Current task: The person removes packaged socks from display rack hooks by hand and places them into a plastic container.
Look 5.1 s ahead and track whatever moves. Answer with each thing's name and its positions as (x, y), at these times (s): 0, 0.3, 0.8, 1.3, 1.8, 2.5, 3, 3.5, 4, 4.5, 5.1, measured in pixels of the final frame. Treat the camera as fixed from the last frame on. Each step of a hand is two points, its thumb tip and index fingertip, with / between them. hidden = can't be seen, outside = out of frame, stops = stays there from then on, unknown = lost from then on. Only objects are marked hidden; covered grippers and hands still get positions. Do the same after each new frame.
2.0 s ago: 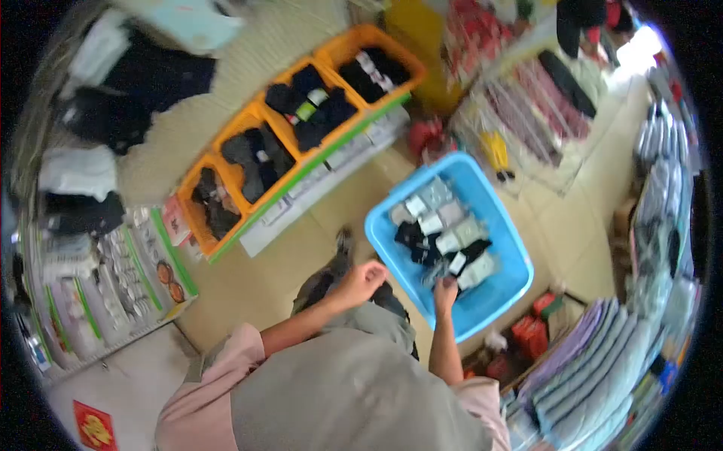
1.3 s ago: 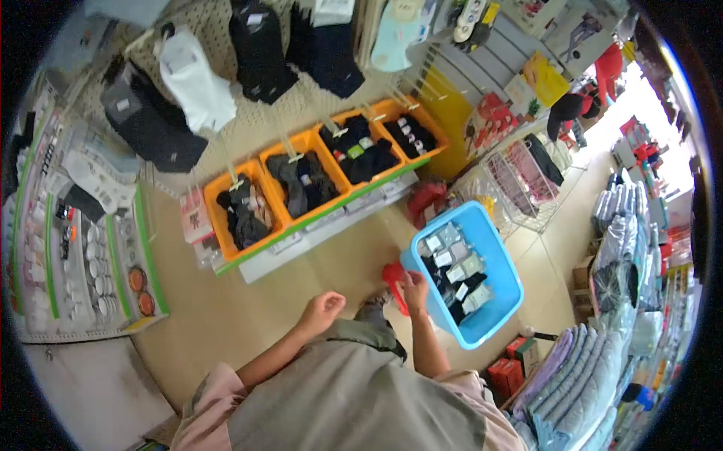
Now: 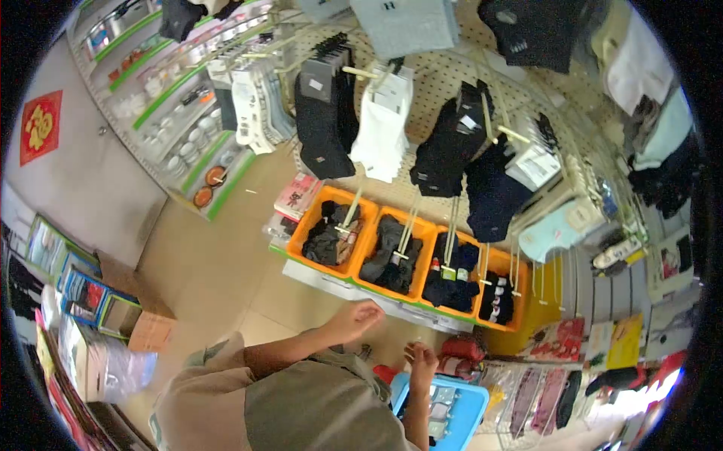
gray sock bundle with white cards: (225, 98) (225, 98) (225, 98) (245, 96) (236, 93) (183, 145) (200, 199) (190, 216) (191, 220) (197, 221) (219, 245)
white patterned sock bundle: (258, 107) (258, 107) (258, 107) (258, 107) (258, 107) (258, 107) (258, 107) (262, 105) (249, 117) (228, 140) (273, 231)
left hand: (378, 316)/(379, 316) (307, 237)/(314, 235) (217, 104)/(202, 90) (243, 93)/(245, 76) (236, 86)/(242, 74) (189, 155)/(201, 125) (197, 208)/(218, 180) (179, 230)/(204, 204) (174, 242)/(201, 214) (180, 241)/(209, 216) (208, 261)/(238, 238)
right hand: (418, 347)/(414, 347) (391, 331)/(387, 332) (356, 292)/(352, 292) (299, 276)/(297, 276) (292, 259)/(291, 260) (271, 237)/(273, 238) (256, 143)/(290, 112) (251, 107)/(291, 83) (240, 117)/(262, 100) (208, 148)/(234, 128) (250, 231)/(290, 217)

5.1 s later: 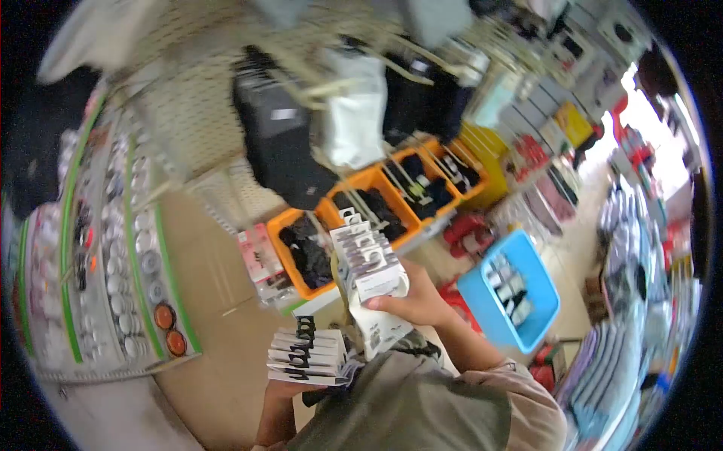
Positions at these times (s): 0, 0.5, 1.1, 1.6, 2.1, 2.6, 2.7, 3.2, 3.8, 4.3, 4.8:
gray sock bundle with white cards: (312, 360) (438, 389) (536, 326) (509, 290) (515, 269) (521, 279) (520, 282) (518, 290) (540, 262) (540, 270) (527, 284)
white patterned sock bundle: (371, 284) (508, 357) (541, 348) (551, 315) (512, 291) (501, 283) (502, 281) (486, 276) stops
left hand: (325, 381)/(313, 334) (440, 376)/(435, 335) (528, 343)/(520, 317) (501, 308)/(492, 280) (511, 283)/(492, 265) (519, 292)/(496, 281) (518, 294)/(495, 284) (519, 306)/(492, 295) (539, 274)/(524, 262) (538, 267)/(531, 266) (532, 286)/(516, 288)
right hand: (367, 306)/(366, 258) (510, 358)/(511, 342) (547, 343)/(541, 341) (550, 315)/(552, 312) (514, 290)/(511, 287) (504, 284)/(499, 281) (506, 283)/(500, 279) (490, 272)/(486, 273) (524, 272)/(515, 277) (539, 280)/(528, 273) (530, 279)/(523, 281)

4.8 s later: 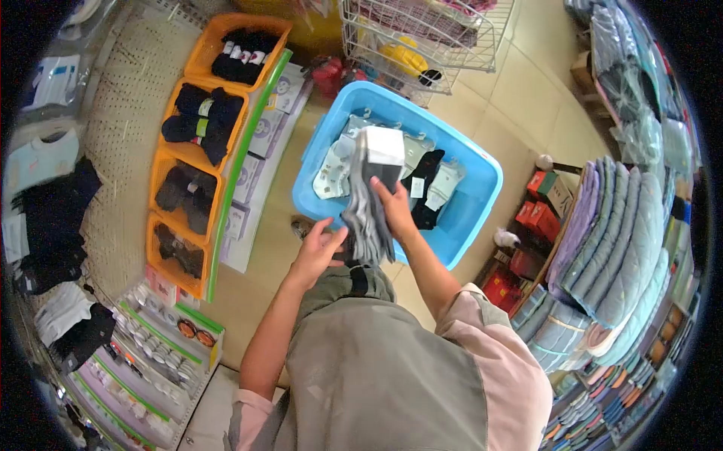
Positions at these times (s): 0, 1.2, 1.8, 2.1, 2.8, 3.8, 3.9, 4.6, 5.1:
gray sock bundle with white cards: (374, 189) (370, 174) stops
black sock bundle with gray cards: (82, 338) (82, 338) (82, 338) (82, 338) (82, 338) (77, 331) (75, 330) (84, 344) (97, 354)
left hand: (344, 229)/(334, 223) (311, 247)/(315, 242) (309, 254)/(313, 249) (317, 253)/(321, 248) (276, 265)/(283, 260) (75, 336)/(66, 332) (73, 336)/(65, 328) (80, 351)/(73, 344) (101, 365)/(90, 358)
right hand: (375, 181)/(375, 177) (360, 190)/(364, 187) (354, 184)/(365, 186) (357, 202)/(364, 205) (368, 151)/(368, 153) (173, 258)/(179, 248) (177, 264)/(181, 261) (156, 256)/(161, 255) (121, 266)/(128, 265)

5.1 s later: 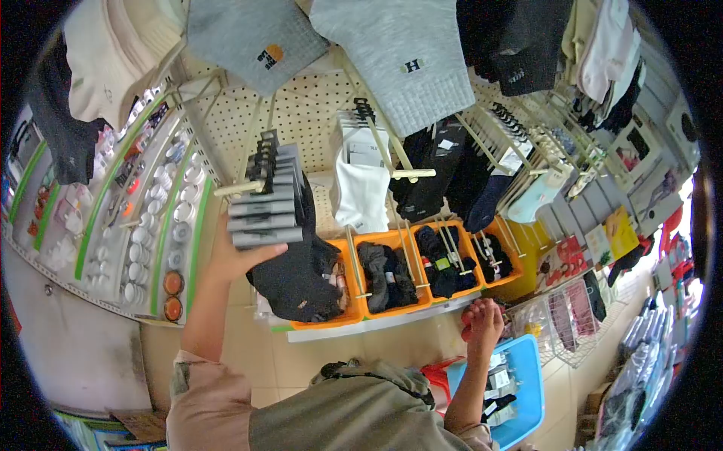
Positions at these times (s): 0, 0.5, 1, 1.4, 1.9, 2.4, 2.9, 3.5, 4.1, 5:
black sock bundle with gray cards: (282, 237) (282, 277) (288, 287) (293, 276) (291, 306) (298, 353) (360, 351) (399, 383) (398, 397) (563, 395)
plain white sock bundle: (361, 175) (361, 175) (359, 172) (372, 199) (408, 248) (483, 311) (535, 416) (503, 416) (481, 402) (483, 400)
left hand: (276, 249)/(250, 209) (277, 305)/(269, 258) (261, 283)/(273, 272) (263, 269)/(274, 256) (271, 271)/(277, 255) (262, 364)/(260, 351) (304, 365)/(304, 354) (344, 410)/(339, 396) outside/(360, 442) (555, 398)/(551, 386)
right hand: (492, 303)/(483, 305) (406, 239)/(415, 215) (349, 172)/(364, 141) (362, 186)/(369, 173) (402, 250)/(404, 227) (483, 312)/(491, 301) (549, 413)/(550, 411) (511, 409)/(510, 410) (488, 399)/(487, 397) (552, 409)/(545, 394)

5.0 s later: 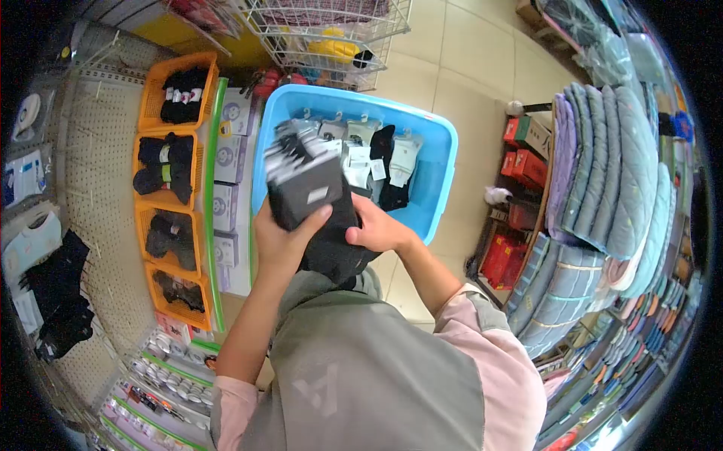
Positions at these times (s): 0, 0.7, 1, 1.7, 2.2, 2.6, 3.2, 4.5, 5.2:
black sock bundle with gray cards: (319, 209) (391, 184) (382, 184) (386, 181) (382, 181) (388, 172) stops
black sock bundle with black cards: (64, 329) (64, 329) (64, 329) (64, 329) (64, 329) (64, 329) (60, 325) (81, 368) (124, 377)
left hand: (325, 208)/(303, 187) (303, 244)/(298, 241) (313, 254)/(311, 249) (307, 249)/(304, 245) (302, 248)/(302, 245) (205, 260)/(206, 256) (57, 342)/(56, 341) (82, 386)/(75, 380) (116, 392)/(102, 379)
right hand: (339, 235)/(321, 194) (393, 175)/(394, 176) (378, 175)/(384, 175) (370, 194)/(386, 186) (369, 193)/(388, 196) (390, 183)/(402, 186) (296, 203)/(310, 192) (209, 251)/(214, 243) (123, 385)/(113, 356)

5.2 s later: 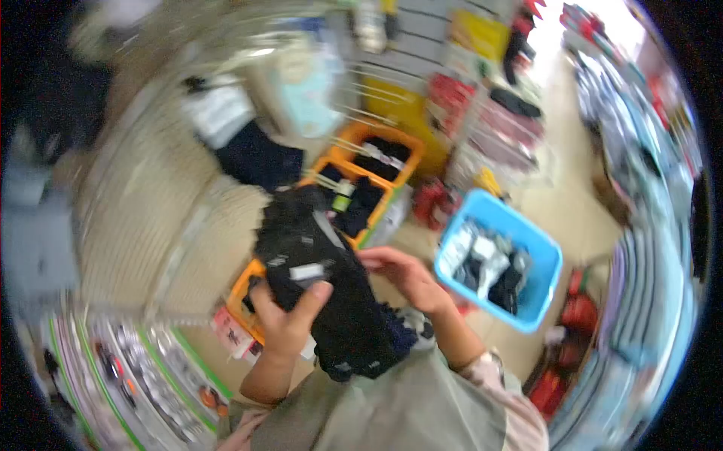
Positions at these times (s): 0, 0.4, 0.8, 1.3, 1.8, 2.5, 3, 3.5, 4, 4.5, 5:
black sock bundle with black cards: (328, 288) (391, 275) (491, 282) (543, 271) (520, 290) (539, 293) (505, 297) (504, 272) (493, 269) (493, 269) hidden
left hand: (321, 287)/(300, 262) (399, 243)/(392, 236) (507, 279)/(500, 257) (552, 267)/(556, 245) (523, 293)/(528, 279) (548, 286)/(547, 277) (505, 288)/(498, 280) (497, 258)/(494, 245) (483, 263)/(481, 253) (442, 293)/(438, 292) (368, 336)/(367, 333)
right hand: (411, 267)/(358, 252) (417, 313)/(409, 286) (500, 291)/(496, 283) (551, 275)/(550, 274) (526, 297)/(529, 300) (560, 289)/(543, 280) (530, 288)/(525, 287) (527, 279)/(526, 281) (520, 294)/(525, 297) (511, 246)/(511, 244) (366, 199)/(366, 186)

